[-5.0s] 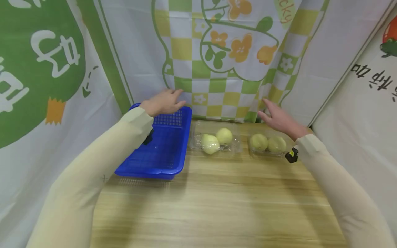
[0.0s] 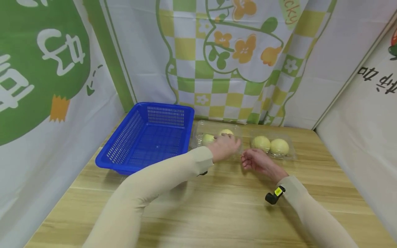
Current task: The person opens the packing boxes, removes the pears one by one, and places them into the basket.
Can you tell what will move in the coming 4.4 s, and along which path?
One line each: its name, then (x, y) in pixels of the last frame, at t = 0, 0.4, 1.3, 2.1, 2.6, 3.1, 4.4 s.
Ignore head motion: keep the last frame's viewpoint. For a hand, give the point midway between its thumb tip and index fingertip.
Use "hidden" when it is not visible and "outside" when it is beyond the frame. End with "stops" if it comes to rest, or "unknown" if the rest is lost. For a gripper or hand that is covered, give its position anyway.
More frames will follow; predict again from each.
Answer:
clear plastic clamshell box: (218, 139) (218, 139) (219, 142) (220, 144) (220, 145) (224, 147) (222, 148)
oval yellow pear with stem: (208, 141) (208, 141) (209, 142) (213, 157) (215, 157) (215, 150) (211, 151)
round yellow pear: (226, 134) (226, 134) (227, 136) hidden hidden (232, 145) (230, 149)
right hand: (237, 155) (237, 156) (240, 158) (240, 156) (240, 155) (244, 160) (238, 148)

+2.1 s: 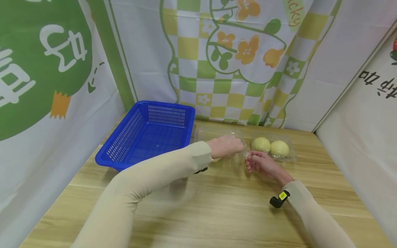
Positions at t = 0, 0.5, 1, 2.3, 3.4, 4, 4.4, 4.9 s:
clear plastic clamshell box: (221, 145) (221, 145) (224, 147) (223, 149) (220, 152) stops
round yellow pear: hidden hidden (233, 145) (231, 150) (231, 152) (232, 158) stops
left hand: (228, 150) (228, 149) (227, 140) (228, 144) (230, 126) (224, 114) (213, 110) (204, 106)
right hand: (240, 157) (241, 156) (244, 161) (239, 148) (237, 157) (239, 168) stops

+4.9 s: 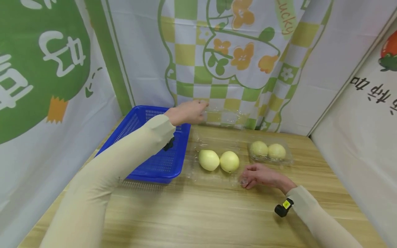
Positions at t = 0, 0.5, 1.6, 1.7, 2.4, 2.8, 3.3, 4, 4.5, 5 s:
left hand: (201, 110) (193, 111) (170, 119) (167, 120) (135, 121) (124, 124) (121, 124) (121, 126) stops
right hand: (236, 175) (236, 175) (237, 176) (237, 176) (237, 155) (227, 152) (214, 151) (200, 155) (196, 158) (192, 165)

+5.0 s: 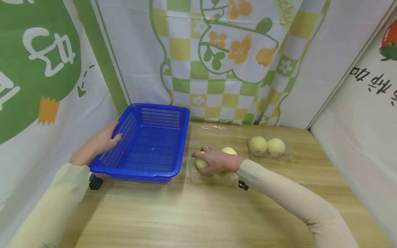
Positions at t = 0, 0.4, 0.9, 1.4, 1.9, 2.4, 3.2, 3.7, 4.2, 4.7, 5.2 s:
oval yellow pear with stem: (204, 161) (204, 162) (204, 162) (204, 159) (204, 146) (196, 137) (168, 129) (158, 128) (147, 126) (146, 131) (145, 137)
right hand: (191, 163) (190, 164) (189, 165) (190, 161) (190, 151) (181, 141) (151, 130) (141, 129) (132, 122) (133, 126) (131, 135)

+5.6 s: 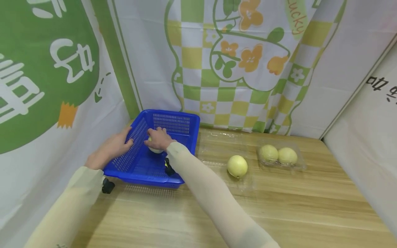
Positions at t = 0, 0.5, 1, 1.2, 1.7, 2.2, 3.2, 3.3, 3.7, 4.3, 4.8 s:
round yellow pear: (237, 167) (237, 167) (237, 167) (237, 167) (237, 167) (237, 167) (237, 167) (237, 167) (232, 171) stops
right hand: (143, 137) (149, 126) (157, 114) (164, 113) (184, 121) (198, 134) (219, 160) (220, 161) (220, 164) (221, 168) (220, 173)

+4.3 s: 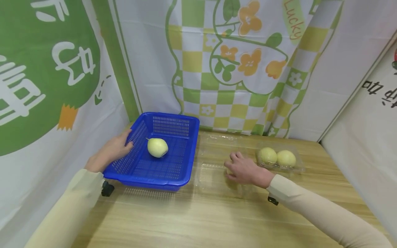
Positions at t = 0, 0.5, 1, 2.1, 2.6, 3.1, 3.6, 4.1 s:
round yellow pear: (234, 173) (233, 175) (234, 175) (220, 147) (207, 140) (194, 138) (188, 139) (182, 137)
right hand: (221, 170) (219, 175) (220, 176) (205, 152) (194, 142) (180, 138) (173, 138) (167, 136)

